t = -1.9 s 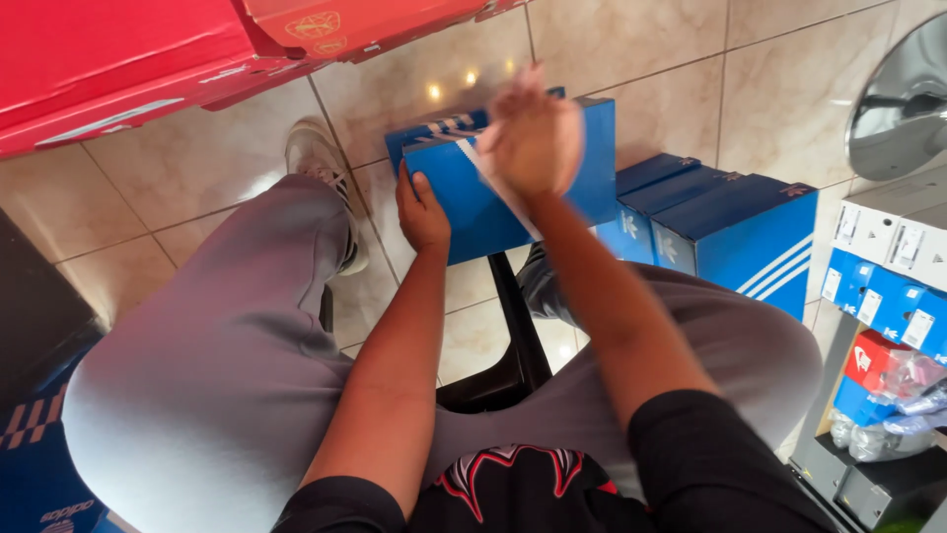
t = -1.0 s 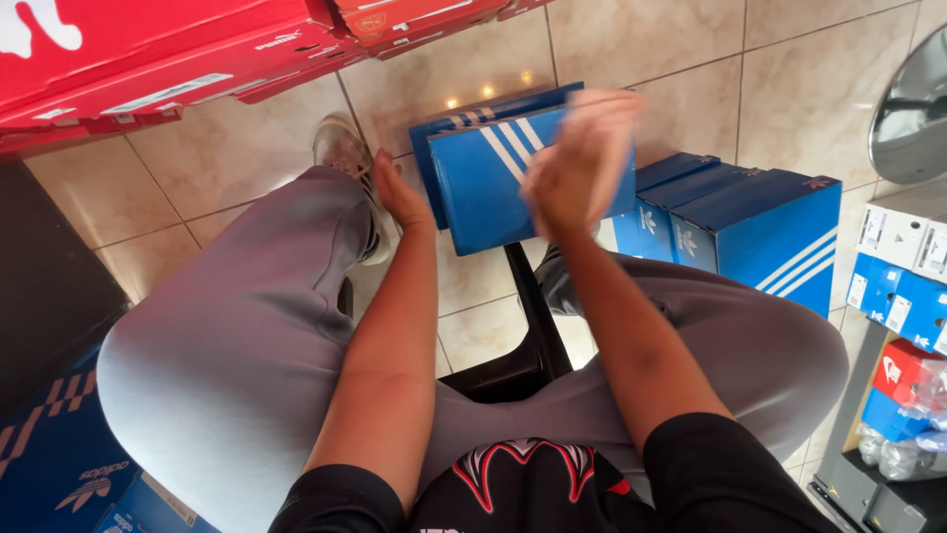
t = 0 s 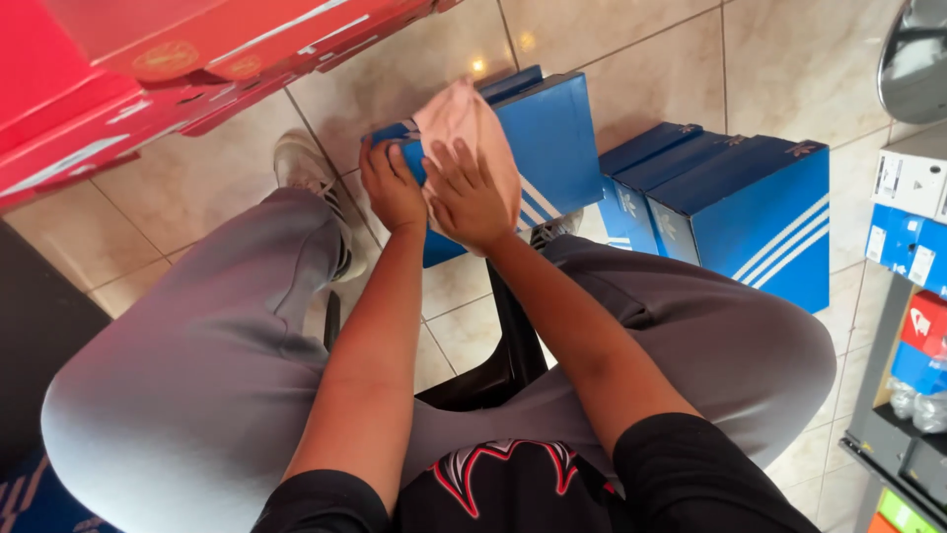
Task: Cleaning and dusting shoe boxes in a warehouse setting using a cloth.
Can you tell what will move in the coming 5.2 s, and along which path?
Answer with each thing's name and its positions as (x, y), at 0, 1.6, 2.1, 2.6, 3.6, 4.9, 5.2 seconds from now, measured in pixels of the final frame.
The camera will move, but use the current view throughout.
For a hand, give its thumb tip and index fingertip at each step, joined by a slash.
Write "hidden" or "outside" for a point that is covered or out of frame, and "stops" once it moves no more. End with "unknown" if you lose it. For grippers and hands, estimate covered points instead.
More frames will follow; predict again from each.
pink cloth: (466, 136) (500, 227) (467, 238) (450, 246) (395, 158) (582, 54) (445, 86)
blue Adidas shoe box: (503, 166) (500, 166) (489, 158) (486, 162) (499, 137) (491, 139) (469, 150)
left hand: (396, 149)/(388, 142) (404, 147)/(393, 146) (402, 151)/(389, 152) (401, 134)/(387, 135) (382, 165)/(369, 167) (578, 48)/(557, 57) (465, 78)/(464, 85)
right hand: (435, 192)/(429, 156) (498, 221)/(514, 223) (461, 240)/(467, 253) (466, 226)/(460, 230) (488, 159)/(552, 98) (477, 169)/(530, 124) (454, 189)/(517, 121)

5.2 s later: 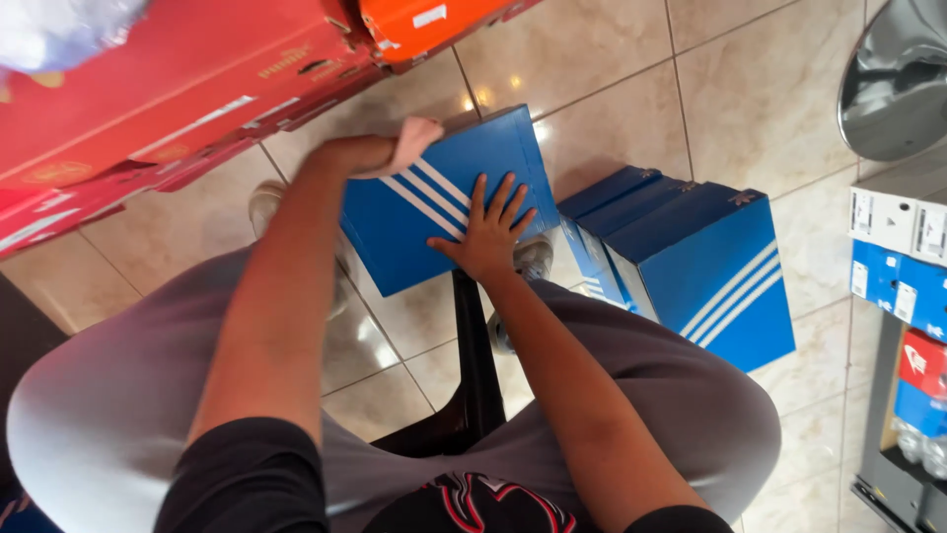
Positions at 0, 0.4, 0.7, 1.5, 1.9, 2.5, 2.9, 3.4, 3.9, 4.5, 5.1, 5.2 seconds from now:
pink cloth: (411, 142) (517, 100) (351, 149) (381, 174) (467, 243) (601, 239) (610, 262) (609, 276) (570, 279) (500, 280) (522, 280) (561, 263)
blue Adidas shoe box: (441, 200) (450, 194) (434, 191) (437, 200) (494, 220) (492, 228) (498, 237) (495, 232) (496, 232) (493, 225) stops
left hand: (430, 136)/(432, 140) (513, 95)/(513, 98) (387, 136)/(386, 139) (400, 206)/(380, 171) (465, 258)/(468, 239) (598, 260)/(595, 240) (612, 278)/(614, 252) (610, 300)/(623, 280) (574, 317)/(577, 276) (492, 308)/(506, 272) (514, 312)/(517, 297) (548, 298)/(562, 274)
right hand: (426, 237)/(490, 173) (425, 230)/(485, 171) (420, 232)/(480, 166) (423, 240)/(481, 169) (648, 177)/(685, 176) (643, 234)/(648, 226) (655, 269)/(638, 263) (655, 275)/(645, 267) (657, 268)/(644, 262) (647, 263)/(637, 258) (651, 267)/(646, 257) (656, 267)/(651, 257)

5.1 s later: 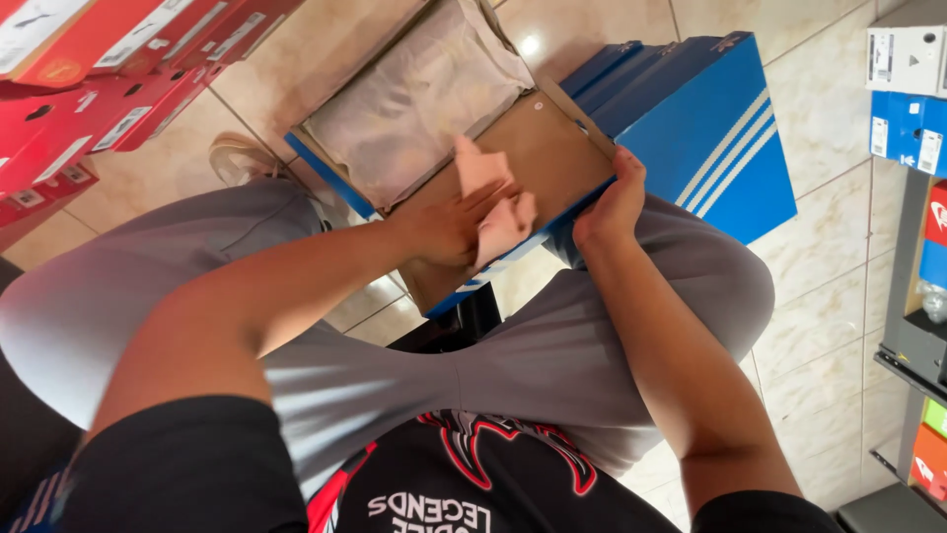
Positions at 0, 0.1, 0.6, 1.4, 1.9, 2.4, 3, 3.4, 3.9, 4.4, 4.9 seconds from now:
pink cloth: (493, 200) (531, 174) (440, 231) (258, 256) (324, 224) (269, 215) (634, 131) (640, 180) (649, 172) (639, 130) (440, 74)
blue Adidas shoe box: (451, 148) (453, 148) (449, 157) (416, 132) (382, 131) (386, 131) (782, 212) (741, 238) (738, 243) (760, 198) (760, 198)
blue Adidas shoe box: (326, 175) (326, 175) (326, 175) (326, 175) (326, 175) (326, 175) (326, 175) (326, 175) (326, 175) (326, 175) (357, 135)
left hand: (491, 233)/(493, 219) (524, 214)/(534, 186) (435, 279)/(445, 248) (271, 225)/(248, 246) (301, 168)/(304, 159) (277, 148)/(294, 180) (715, 79)/(682, 103) (704, 158)/(684, 154) (715, 150)/(682, 158) (639, 49)/(629, 66) (295, 161)/(261, 169)
right hand: (622, 155)/(616, 147) (628, 154)/(623, 147) (625, 140)/(618, 137) (513, 18)/outside (442, 88)/(477, 76) (468, 120)/(503, 86) (869, 275)/(835, 252) (784, 297)/(751, 284) (777, 297)/(738, 286) (781, 268)/(825, 230) (456, 101)/(464, 92)

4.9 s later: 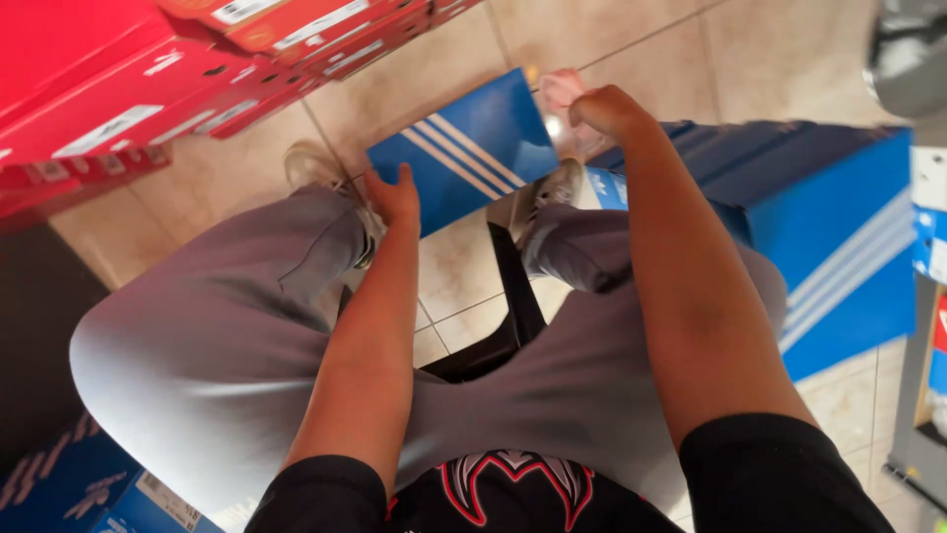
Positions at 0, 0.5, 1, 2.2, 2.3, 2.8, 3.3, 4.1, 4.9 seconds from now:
pink cloth: (567, 104) (573, 124) (610, 113) outside (806, 480) outside outside outside outside
blue Adidas shoe box: (462, 152) (484, 168) (482, 134) (663, 330) (627, 360) (652, 466) (673, 503) (678, 496) (677, 489)
left hand: (404, 166)/(370, 169) (404, 160)/(416, 163) (389, 124)/(410, 122) (474, 411)/(492, 314) (462, 451)/(473, 338) outside/(469, 423) outside/(487, 512) outside/(519, 478) outside/(490, 454)
right hand: (579, 129)/(583, 124) (572, 121)/(583, 131) (606, 103)/(591, 113) outside (763, 484)/(772, 448) outside outside outside outside/(847, 524)

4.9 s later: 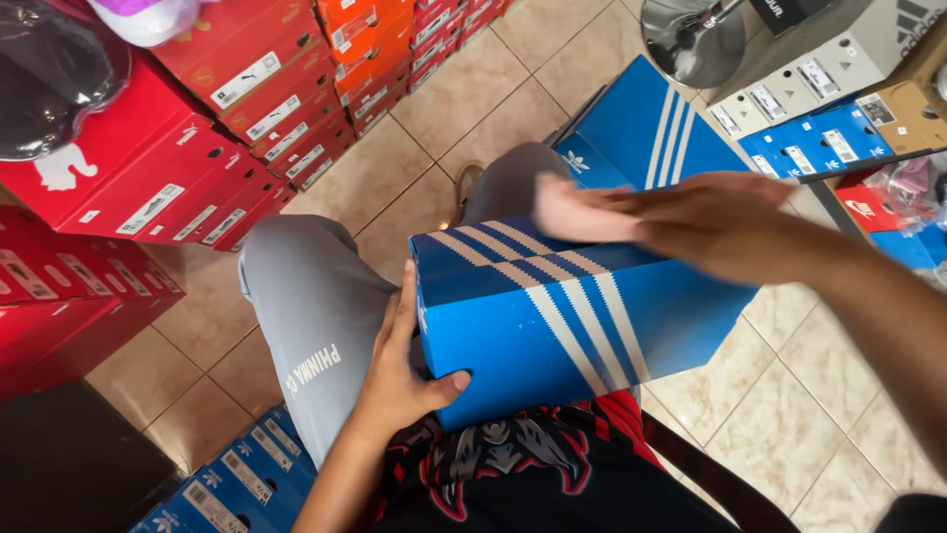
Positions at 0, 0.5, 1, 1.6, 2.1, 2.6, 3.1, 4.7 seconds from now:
pink cloth: (614, 207) (511, 232) (551, 218) (535, 304) (583, 299) (672, 246) (682, 208) (578, 293)
blue Adidas shoe box: (580, 308) (604, 318) (594, 299) (558, 267) (540, 266) (512, 262) (511, 261) (528, 197)
left hand: (471, 371)/(402, 260) (489, 368)/(438, 264) (473, 327)/(425, 237) (429, 301)/(424, 259) (419, 301)/(422, 262) (405, 284)/(395, 256) (389, 275)/(395, 270) (433, 258)/(434, 255)
right hand: (636, 227)/(597, 203) (542, 261)/(510, 252) (532, 284)/(487, 250) (508, 341)/(473, 305) (537, 347)/(503, 326) (596, 254)/(582, 247) (693, 228)/(647, 206) (583, 301)/(548, 251)

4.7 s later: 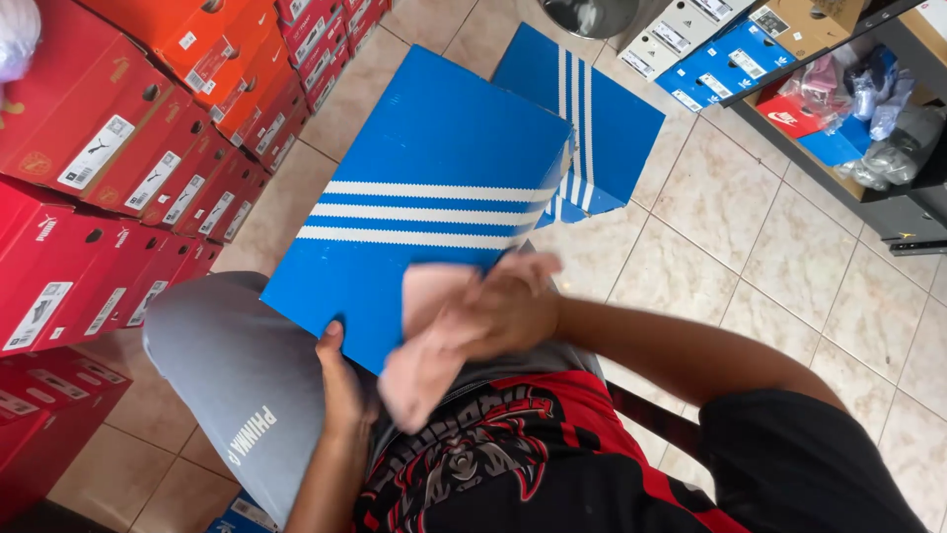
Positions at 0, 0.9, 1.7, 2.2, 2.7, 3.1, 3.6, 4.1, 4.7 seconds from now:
pink cloth: (444, 329) (483, 295) (402, 323) (433, 326) (381, 233) (394, 327) (370, 198) (331, 231) (317, 225)
blue Adidas shoe box: (422, 215) (412, 208) (493, 272) (530, 315) (523, 286) (527, 270) (504, 265) (483, 329) (510, 380)
left hand: (331, 308)/(346, 295) (301, 301)/(336, 291) (348, 310)/(299, 256) (444, 396)/(436, 316) (408, 311)/(369, 254) (434, 389)/(410, 332) (378, 223)/(370, 209) (326, 258)/(342, 250) (318, 249)/(326, 234)
right hand: (452, 335)/(401, 294) (528, 260)/(541, 250) (405, 304)/(374, 295) (439, 293)/(386, 266) (477, 191)/(503, 211) (477, 178)/(519, 204) (434, 176)/(479, 193) (526, 386)/(512, 302) (521, 336)/(493, 297)

